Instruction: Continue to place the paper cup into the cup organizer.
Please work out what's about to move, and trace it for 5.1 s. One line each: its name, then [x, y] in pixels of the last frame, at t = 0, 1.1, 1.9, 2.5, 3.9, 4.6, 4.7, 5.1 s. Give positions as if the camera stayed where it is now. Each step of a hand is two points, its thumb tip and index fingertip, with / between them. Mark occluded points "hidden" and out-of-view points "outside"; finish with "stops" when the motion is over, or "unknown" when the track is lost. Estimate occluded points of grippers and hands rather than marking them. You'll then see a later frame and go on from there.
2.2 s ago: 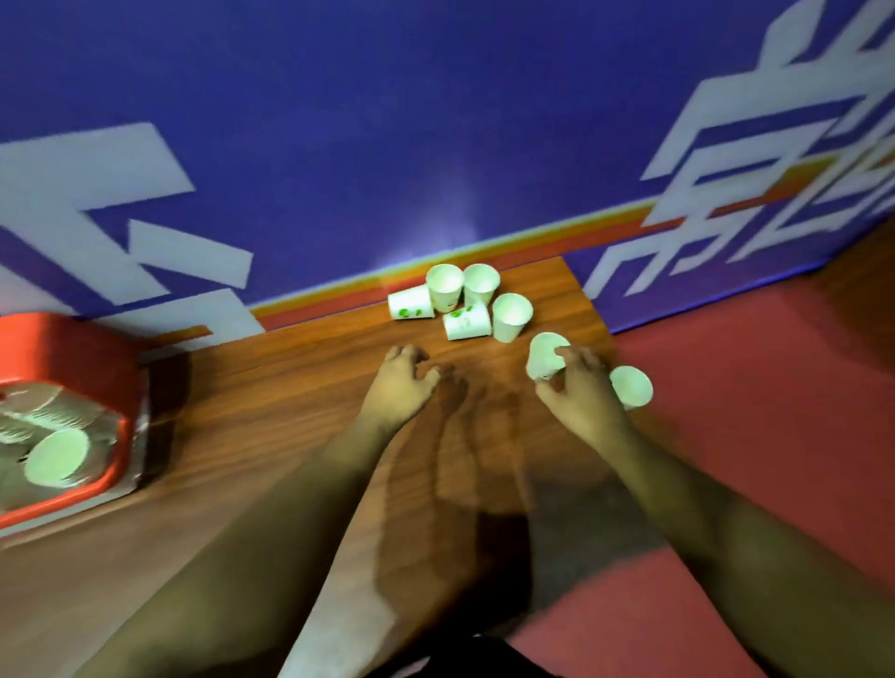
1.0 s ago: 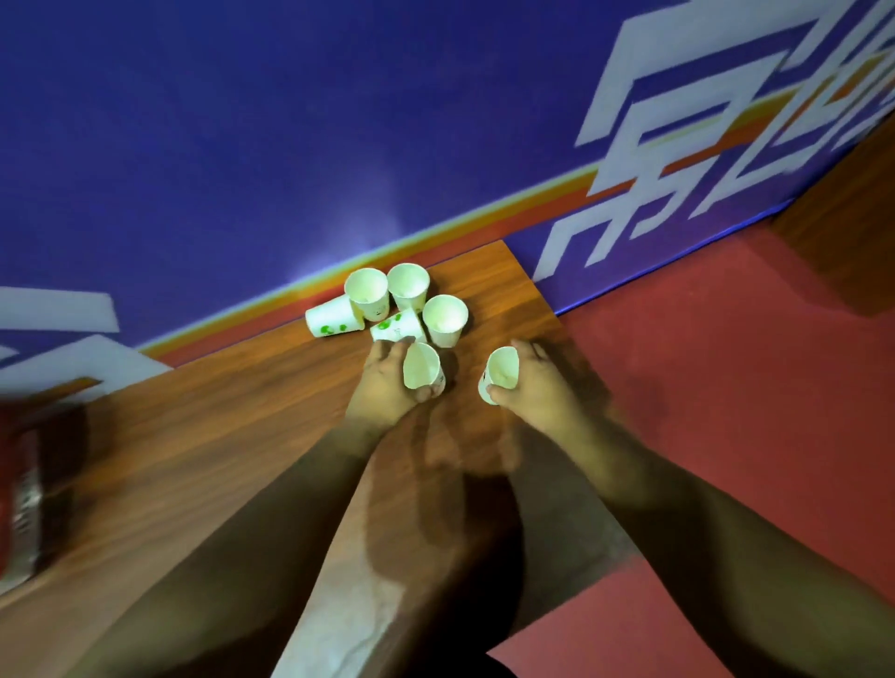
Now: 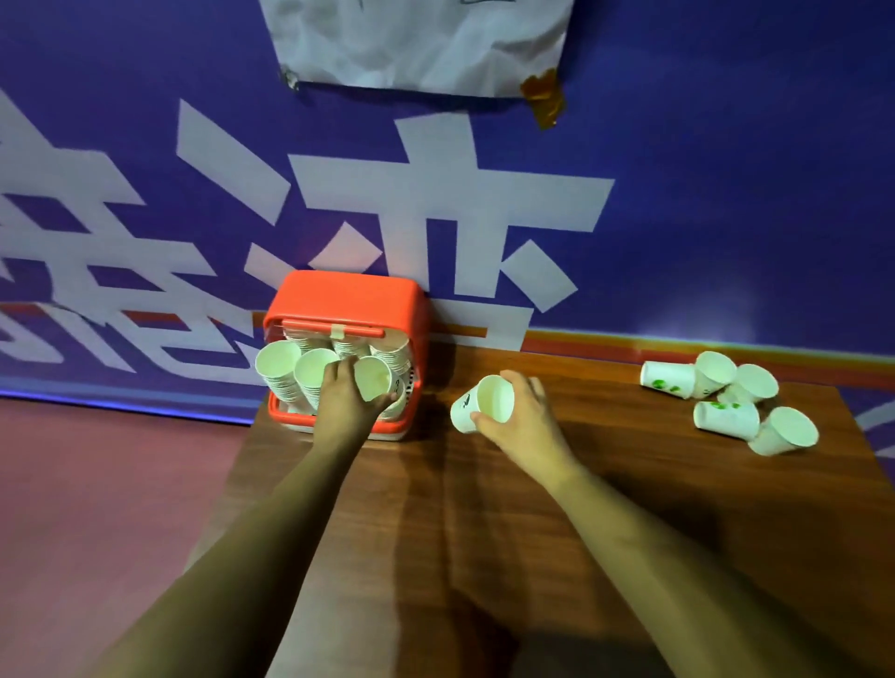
white paper cup with dark print: [482, 404] [380, 386] [383, 388] [383, 388] [383, 388] hidden hidden hidden
white paper cup: [783, 432] [783, 432] [783, 432] hidden [718, 378] [501, 365] [481, 363] [450, 362]
white paper cup with green leaves: [726, 418] [726, 418] [726, 418] [726, 418] [664, 368] [417, 367] [397, 363] [390, 377]
left hand: [394, 399]/[358, 364] [356, 385]/[376, 386] [368, 415]/[365, 413] [661, 401]/[648, 381] [673, 387]/[658, 348] [430, 387]/[400, 348] [410, 383]/[378, 341] [402, 392]/[371, 359]
right hand: [474, 413]/[501, 372] [375, 408]/[388, 361] [441, 423]/[459, 394] [762, 425]/[780, 402] [715, 386]/[731, 356] [495, 378]/[511, 333] [474, 377]/[491, 330] [440, 373]/[465, 327]

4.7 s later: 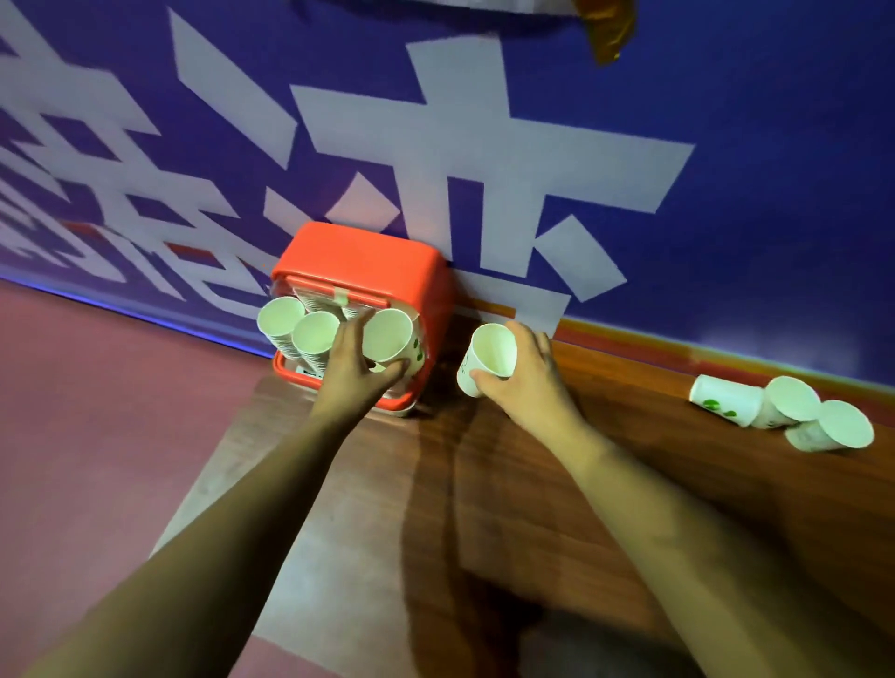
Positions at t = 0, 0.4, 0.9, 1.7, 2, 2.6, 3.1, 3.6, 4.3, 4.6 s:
white paper cup: [487, 358] [451, 349] [403, 344] [381, 361] [382, 363] [382, 363] [382, 363] [382, 363] [382, 363] hidden
white paper cup with green leaves: [393, 343] [391, 353] [380, 364] hidden hidden hidden hidden hidden hidden hidden
white paper cup with green leaves: [726, 400] [726, 400] [726, 400] [726, 400] [726, 400] [726, 400] [739, 401] [717, 429] [540, 404] [389, 355]
white paper cup with pale green print: [832, 428] [832, 428] [832, 428] [832, 428] [832, 428] [832, 428] [830, 426] [799, 463] [592, 406] [480, 377]
left hand: [404, 367]/[376, 315] [402, 372]/[374, 331] [362, 371]/[361, 355] [357, 363]/[364, 349] [353, 392]/[353, 393] [603, 419]/[592, 401] [733, 418]/[739, 373] [715, 457]/[698, 408] [557, 405]/[537, 371] [405, 364]/[383, 316]
right hand: [473, 374]/[505, 321] [438, 362]/[477, 312] [394, 370]/[413, 316] [371, 385]/[395, 346] [413, 398]/[438, 365] [731, 463]/[756, 446] [828, 451]/[850, 431] [806, 478]/[809, 480] [592, 415]/[614, 368] [470, 383]/[506, 335]

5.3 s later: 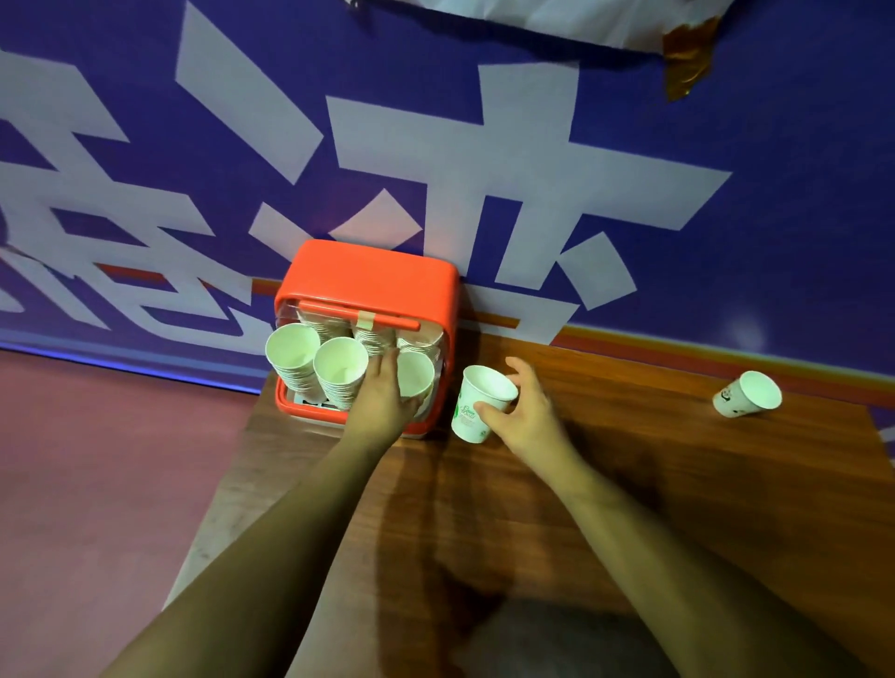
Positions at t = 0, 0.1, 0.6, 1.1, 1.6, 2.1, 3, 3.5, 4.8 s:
white paper cup with pale green print: [482, 401] [477, 401] [433, 365] [412, 384] [411, 386] [411, 386] [411, 386] [411, 386] hidden
white paper cup with panda print: [747, 396] [747, 396] [747, 396] [747, 396] [747, 396] [747, 396] [741, 399] [673, 397] [416, 377]
left hand: [423, 398]/[394, 350] [424, 401]/[391, 352] [391, 371]/[403, 362] [389, 378]/[396, 359] [393, 405]/[390, 401] [598, 429]/[582, 422] [758, 417]/[743, 381] [708, 400]/[681, 367] [396, 387]/[393, 349]
right hand: [478, 407]/[509, 357] [472, 406]/[503, 355] [424, 387]/[447, 337] [410, 405]/[423, 355] [441, 411]/[457, 375] [696, 477]/[703, 455] [763, 425]/[773, 395] [704, 414]/[718, 389] [411, 391]/[430, 356]

